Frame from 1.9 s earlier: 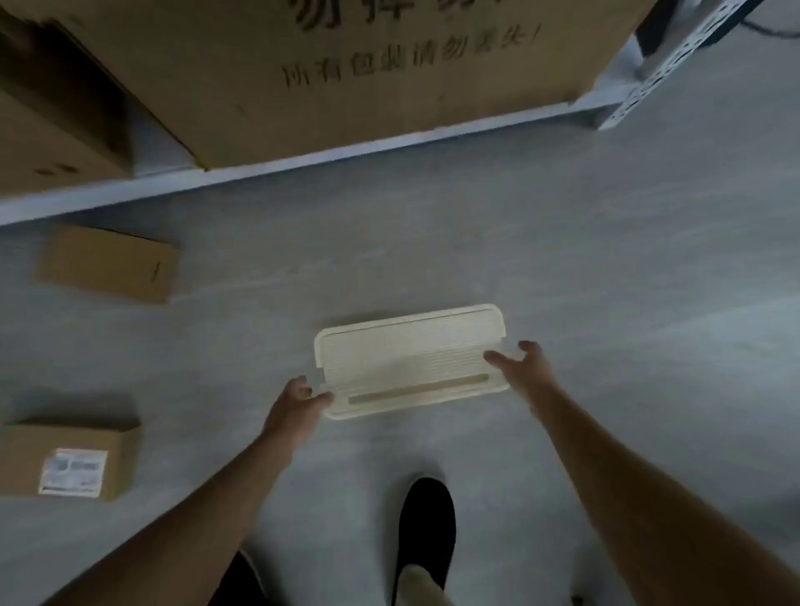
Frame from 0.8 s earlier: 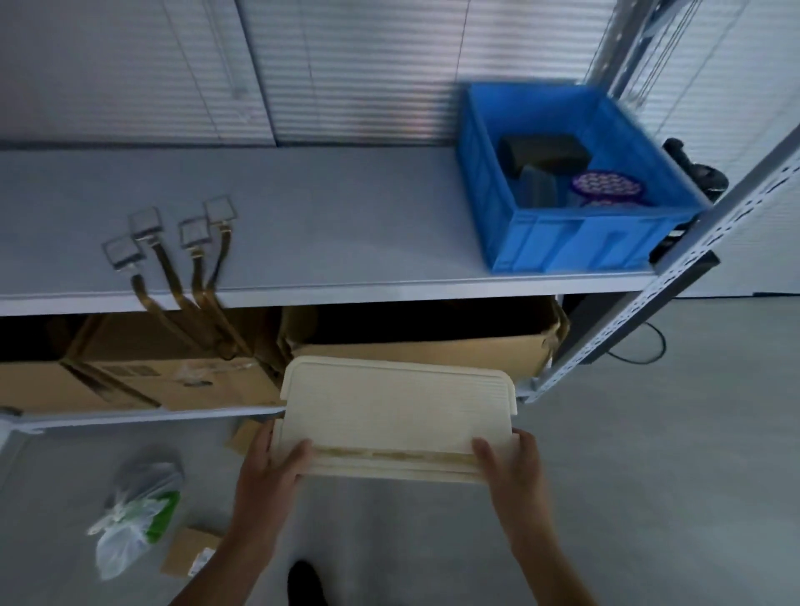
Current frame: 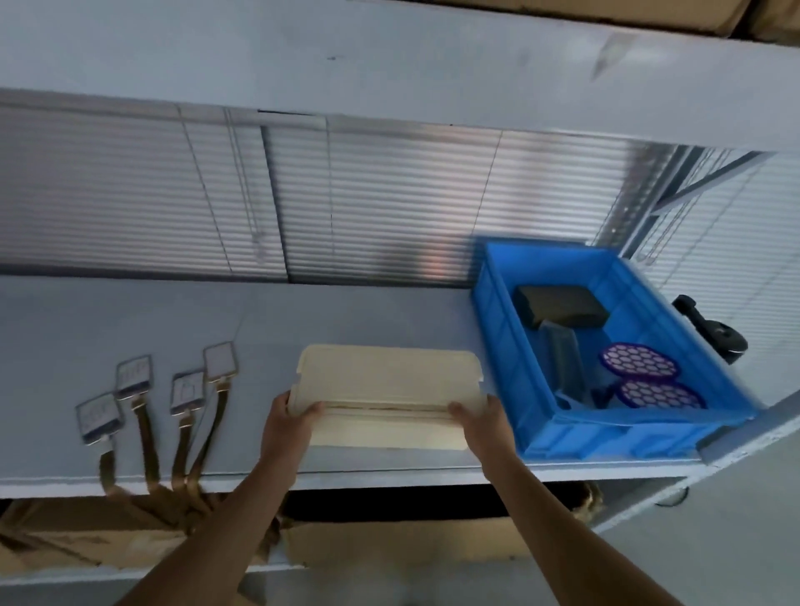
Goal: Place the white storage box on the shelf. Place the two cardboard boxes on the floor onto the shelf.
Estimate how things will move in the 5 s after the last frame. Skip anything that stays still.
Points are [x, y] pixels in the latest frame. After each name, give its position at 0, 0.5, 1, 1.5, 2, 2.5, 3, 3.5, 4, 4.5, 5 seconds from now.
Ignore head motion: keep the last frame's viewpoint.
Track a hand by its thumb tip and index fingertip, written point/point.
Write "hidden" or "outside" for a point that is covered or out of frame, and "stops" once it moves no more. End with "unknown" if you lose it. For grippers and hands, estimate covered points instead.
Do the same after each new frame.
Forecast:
white storage box: [388, 395] [402, 358] [410, 300] [413, 289] stops
small labeled cardboard box: outside outside outside outside outside outside outside outside outside outside [143, 601]
small labeled cardboard box: outside outside outside outside outside outside outside outside outside outside [210, 583]
left hand: [322, 402]/[302, 394] [339, 375]/[329, 372] [356, 298]/[346, 303] [338, 329]/[331, 328] outside outside outside outside outside outside [142, 587]/[198, 554]
right hand: [450, 402]/[473, 400] [458, 369]/[471, 366] [446, 305]/[454, 320] [438, 327]/[438, 335] outside outside outside/[223, 596] outside outside outside [245, 544]/[260, 520]

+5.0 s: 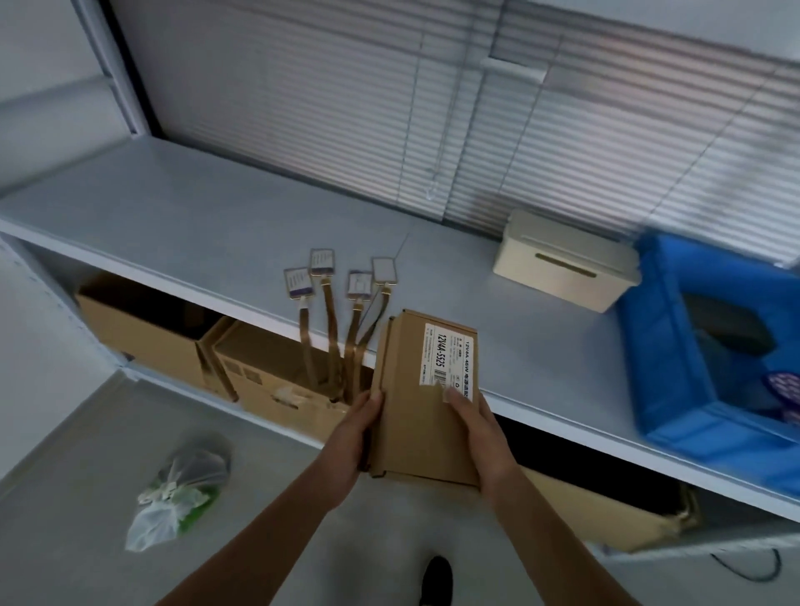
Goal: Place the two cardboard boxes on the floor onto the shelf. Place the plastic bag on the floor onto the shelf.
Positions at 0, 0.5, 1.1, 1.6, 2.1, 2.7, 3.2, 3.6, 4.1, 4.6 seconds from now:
small labeled cardboard box: [379, 394] [516, 420] hidden hidden [553, 347] [557, 326] stops
small labeled cardboard box: [428, 399] [532, 354] [508, 324] [529, 341] [565, 308] [571, 290] [562, 291] stops
white and green plastic bag: [178, 497] [178, 497] [178, 497] [178, 497] [178, 497] [178, 497] [178, 497] [178, 497] [178, 497] [157, 503]
left hand: [382, 384]/[397, 387] [503, 332]/[521, 351] [493, 323]/[453, 319] [511, 297]/[505, 313] [529, 300]/[528, 301] [527, 287]/[525, 299] [363, 376]/[367, 375] [94, 551]/[98, 552] [139, 529]/[128, 534] [127, 517]/[125, 533]
right hand: [448, 386]/[448, 379] [552, 339]/[545, 349] [516, 326]/[523, 340] [557, 346]/[554, 354] [588, 316]/[588, 327] [593, 308]/[595, 320] [453, 360]/[450, 368] [199, 455]/[207, 457] [168, 505]/[151, 477] [149, 485]/[144, 482]

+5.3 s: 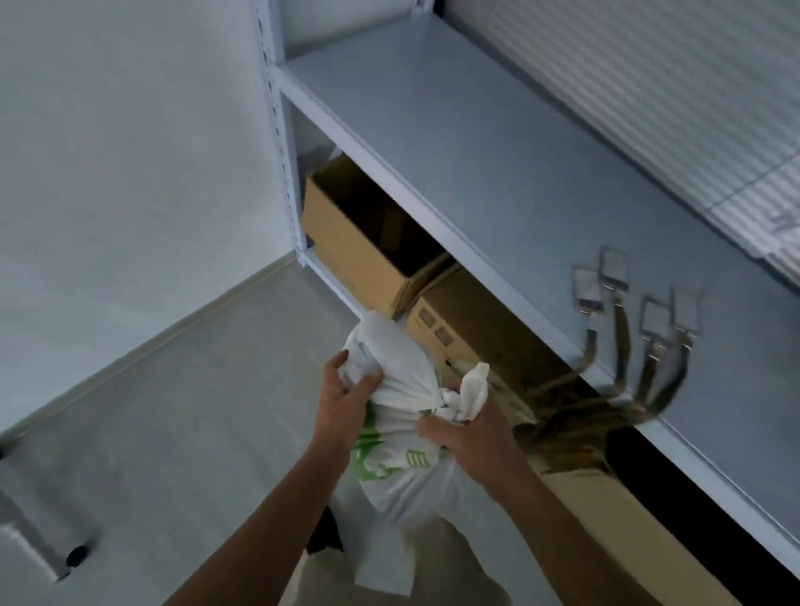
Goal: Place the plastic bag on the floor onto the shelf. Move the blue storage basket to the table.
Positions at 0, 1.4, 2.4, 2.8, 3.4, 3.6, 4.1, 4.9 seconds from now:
white and green plastic bag: [406, 419] [789, 337] [757, 325] [756, 334] [756, 334] [756, 334] [756, 334] hidden
left hand: [376, 371]/[351, 351] outside/[771, 331] [739, 347]/[758, 304] outside/[796, 347] outside outside outside outside
right hand: [418, 425]/[441, 417] outside [767, 365]/outside outside outside outside outside outside

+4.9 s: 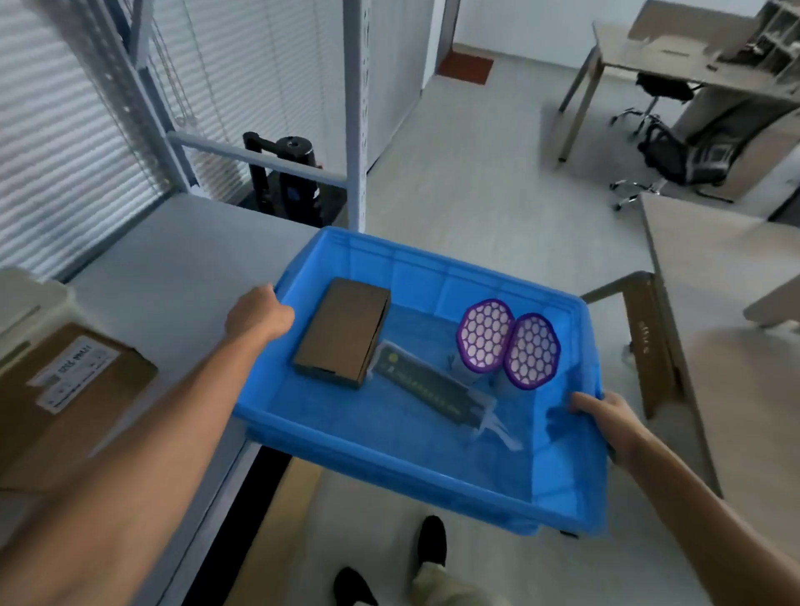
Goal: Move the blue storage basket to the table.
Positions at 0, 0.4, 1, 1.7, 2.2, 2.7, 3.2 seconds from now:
blue storage basket: [425, 381] [673, 495] outside outside outside outside outside
left hand: [283, 315]/[270, 305] [437, 365]/[426, 356] outside outside outside outside outside
right hand: [564, 405]/[558, 398] [769, 537]/[755, 526] outside outside outside outside outside

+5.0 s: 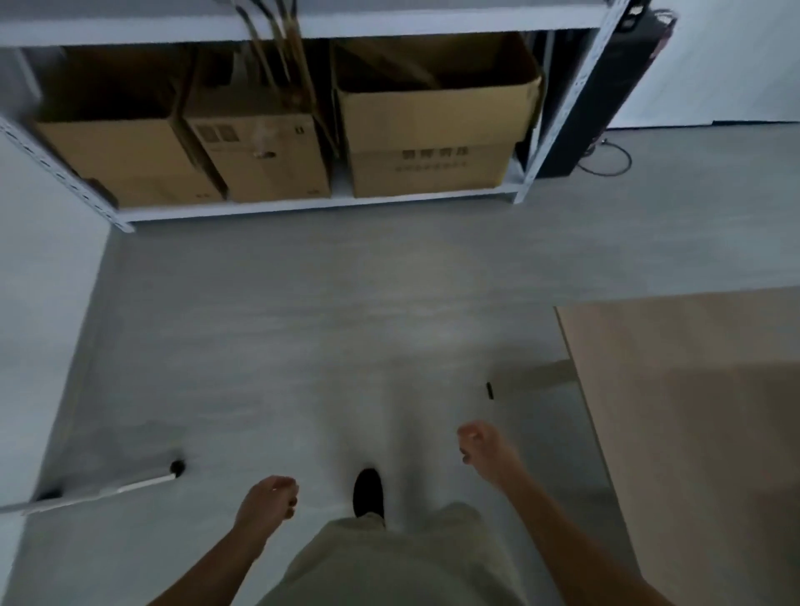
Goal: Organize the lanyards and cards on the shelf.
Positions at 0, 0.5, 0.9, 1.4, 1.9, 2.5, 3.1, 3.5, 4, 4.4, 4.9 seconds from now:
bunch of ID cards with brown lanyards: [275, 44] [275, 44] [275, 44] [275, 44] [275, 44] [275, 30] [279, 19] [297, 19] outside outside outside
left hand: [296, 490]/[297, 492] [311, 250]/[315, 253] [275, 209]/[276, 212] [252, 54]/[253, 64] [281, 18]/[277, 45] [259, 18]/[262, 19] outside outside outside outside outside
right hand: [467, 445]/[460, 445] [467, 313]/[470, 315] [387, 146]/[385, 152] [305, 25]/[301, 24] [290, 25]/[292, 35] [294, 13]/[291, 15] outside outside outside outside outside

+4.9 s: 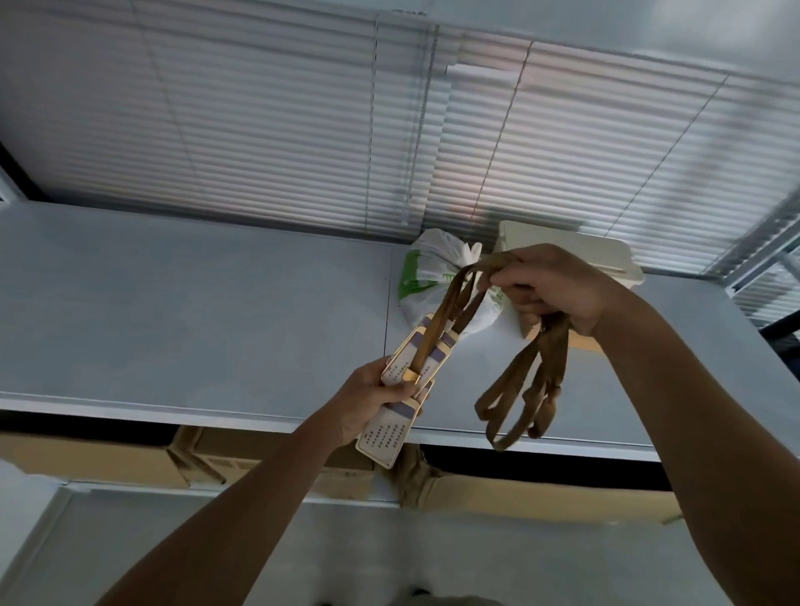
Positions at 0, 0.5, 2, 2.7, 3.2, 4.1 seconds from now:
bunch of ID cards with brown lanyards: [450, 356] [442, 382] [451, 374] [444, 362] [413, 375] [416, 353]
left hand: [416, 383]/[420, 374] [422, 372]/[421, 367] [430, 373]/[429, 372] [381, 355]/[388, 354] [415, 341]/[430, 369] [395, 348]/[404, 340]
right hand: [495, 281]/[481, 290] [490, 374]/[486, 377] [493, 323]/[491, 325] [486, 318]/[488, 325] [427, 344]/[433, 342] [526, 411]/[522, 372]

